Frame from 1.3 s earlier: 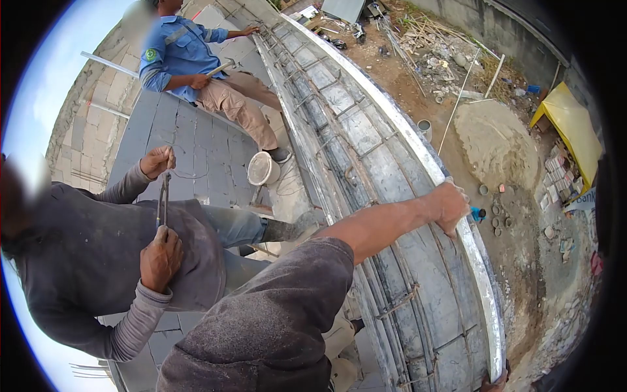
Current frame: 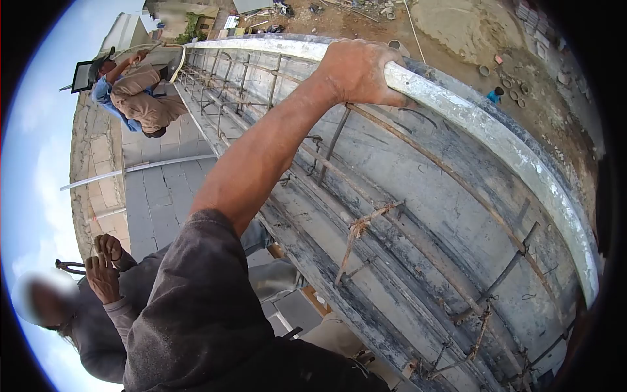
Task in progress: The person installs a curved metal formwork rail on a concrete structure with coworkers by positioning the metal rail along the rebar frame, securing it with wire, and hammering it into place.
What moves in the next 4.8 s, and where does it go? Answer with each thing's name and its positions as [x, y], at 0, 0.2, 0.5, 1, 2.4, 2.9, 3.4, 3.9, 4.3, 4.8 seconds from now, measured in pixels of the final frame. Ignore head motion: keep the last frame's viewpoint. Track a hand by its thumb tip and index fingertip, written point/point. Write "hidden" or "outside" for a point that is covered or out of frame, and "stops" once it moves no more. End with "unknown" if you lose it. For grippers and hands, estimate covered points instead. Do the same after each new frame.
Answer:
long silver metal formwork rail: [460, 112] [458, 115] [455, 115] [456, 120] [453, 127] [447, 125] [449, 114] [448, 114] [447, 112] [519, 164]

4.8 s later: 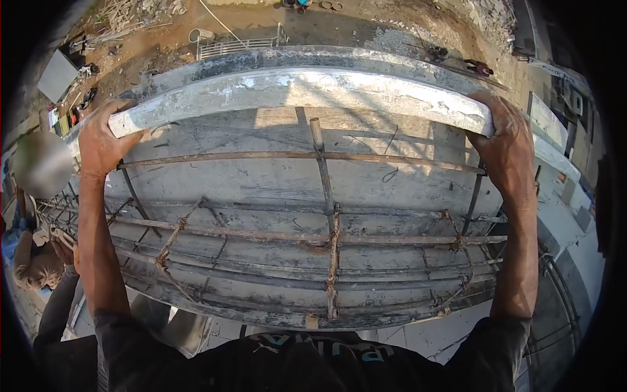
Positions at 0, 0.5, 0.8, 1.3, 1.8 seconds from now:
long silver metal formwork rail: [250, 90] [261, 86] [344, 82] [358, 83] [359, 78]
right hand: [473, 126]/[476, 95] [472, 125]/[474, 93] [488, 119]/[480, 95] [491, 117]/[476, 99] [487, 125]/[477, 101]

